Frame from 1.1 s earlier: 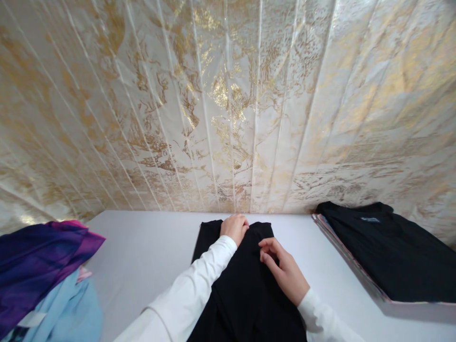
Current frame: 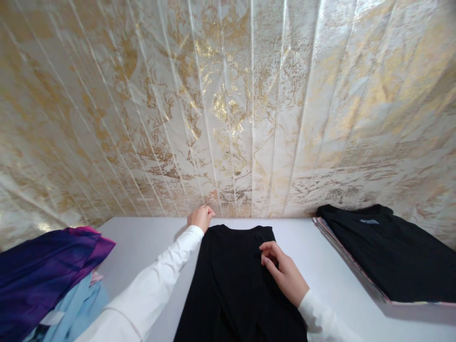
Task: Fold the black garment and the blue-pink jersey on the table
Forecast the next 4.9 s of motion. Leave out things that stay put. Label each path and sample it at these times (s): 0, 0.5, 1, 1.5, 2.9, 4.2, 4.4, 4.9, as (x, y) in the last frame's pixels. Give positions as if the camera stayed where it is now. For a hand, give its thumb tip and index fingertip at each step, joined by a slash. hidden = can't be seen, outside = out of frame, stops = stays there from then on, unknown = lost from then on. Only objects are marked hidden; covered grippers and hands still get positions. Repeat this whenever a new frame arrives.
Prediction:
right hand: (265, 257)/(261, 251) (264, 261)/(258, 252) (277, 248)/(266, 237) (279, 229)/(268, 228) (264, 229)/(267, 227) (284, 232)/(272, 225) (265, 242)/(259, 231) (260, 246)/(261, 227)

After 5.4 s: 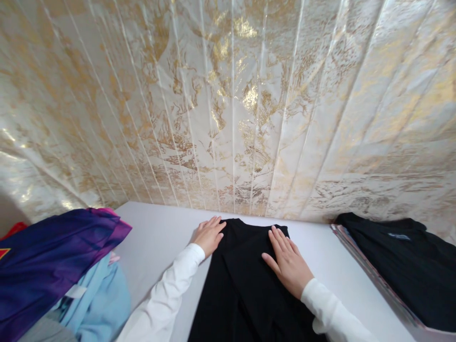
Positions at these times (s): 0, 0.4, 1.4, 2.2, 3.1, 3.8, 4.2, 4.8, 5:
black T-shirt: (248, 282) (248, 282) (248, 282) (248, 282) (248, 282) (253, 290) (255, 290) stops
left hand: (220, 234)/(226, 224) (221, 235)/(230, 225) (225, 253)/(232, 251) (249, 329)/(261, 328) (221, 282)/(227, 282) (233, 303)/(234, 294) (230, 302)/(237, 296) (229, 304)/(241, 279) (228, 304)/(241, 271)

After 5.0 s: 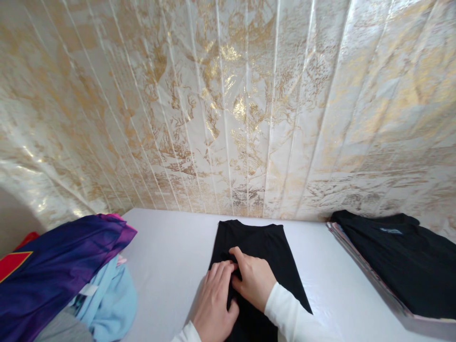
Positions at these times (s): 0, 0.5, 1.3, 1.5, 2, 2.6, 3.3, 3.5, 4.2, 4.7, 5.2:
left hand: (226, 299)/(237, 268) (225, 295)/(227, 260) (227, 298)/(233, 290) (226, 298)/(233, 293) (226, 300)/(235, 296) (238, 312)/(254, 299) (244, 305)/(253, 305) (238, 258)/(246, 256) (236, 227)/(238, 230) (234, 225)/(233, 227) (227, 222)/(228, 221)
right hand: (235, 276)/(229, 255) (238, 261)/(234, 258) (273, 265)/(261, 266) (269, 264)/(263, 268) (275, 250)/(271, 252) (279, 245)/(270, 244) (278, 247)/(274, 249) (277, 246)/(272, 249) (270, 247)/(272, 250) stops

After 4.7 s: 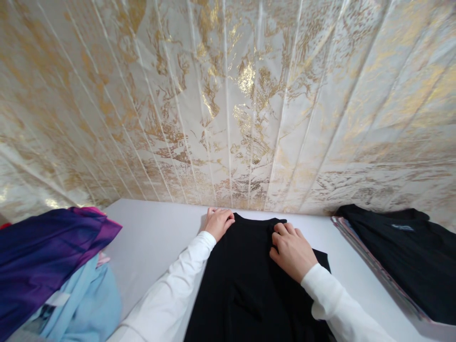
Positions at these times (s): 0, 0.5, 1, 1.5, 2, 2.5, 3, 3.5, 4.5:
left hand: (233, 219)/(232, 221) (225, 215)/(226, 215) (228, 217)/(229, 216) (227, 308)/(232, 298) (224, 315)/(241, 313) (244, 326)/(256, 321) (237, 326)/(250, 321) (244, 277)/(250, 272) (236, 213)/(234, 211)
right hand: (274, 246)/(275, 247) (275, 247)/(277, 249) (276, 250)/(277, 251) (276, 249)/(277, 248) (276, 246)/(277, 247) (283, 255)/(277, 248) (284, 250)/(279, 250) (275, 242)/(267, 242) (272, 226)/(270, 223)

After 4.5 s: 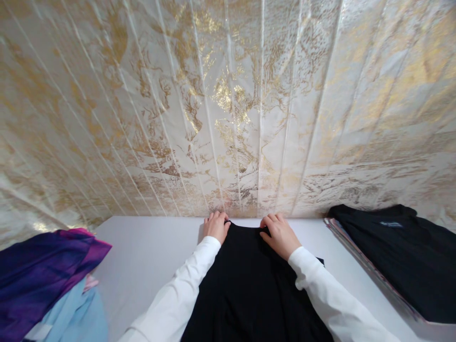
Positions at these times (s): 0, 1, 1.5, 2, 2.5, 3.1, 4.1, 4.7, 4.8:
left hand: (229, 222)/(227, 220) (249, 299)/(249, 257) (261, 314)/(246, 300) (248, 305)/(248, 308) (246, 300)/(249, 304) (242, 298)/(249, 300) (217, 244)/(228, 234) (227, 248)/(232, 237) (229, 249)/(232, 237)
right hand: (264, 233)/(262, 230) (272, 264)/(252, 257) (283, 276)/(259, 272) (276, 270)/(264, 271) (273, 268)/(264, 270) (282, 267)/(276, 271) (265, 255)/(266, 259) (263, 257)/(267, 263) (266, 255)/(267, 262)

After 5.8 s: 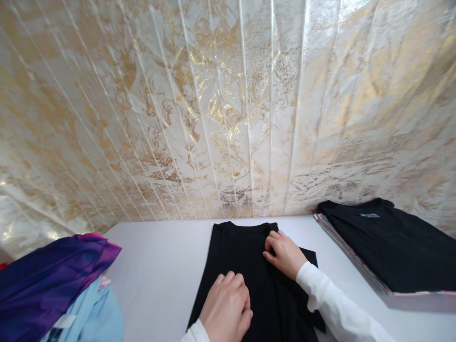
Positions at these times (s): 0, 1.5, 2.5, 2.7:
left hand: (250, 318)/(248, 314) (214, 304)/(225, 308) outside outside
right hand: (267, 252)/(269, 253) (241, 317)/(231, 291) (221, 314)/(211, 288) (227, 310)/(214, 289)

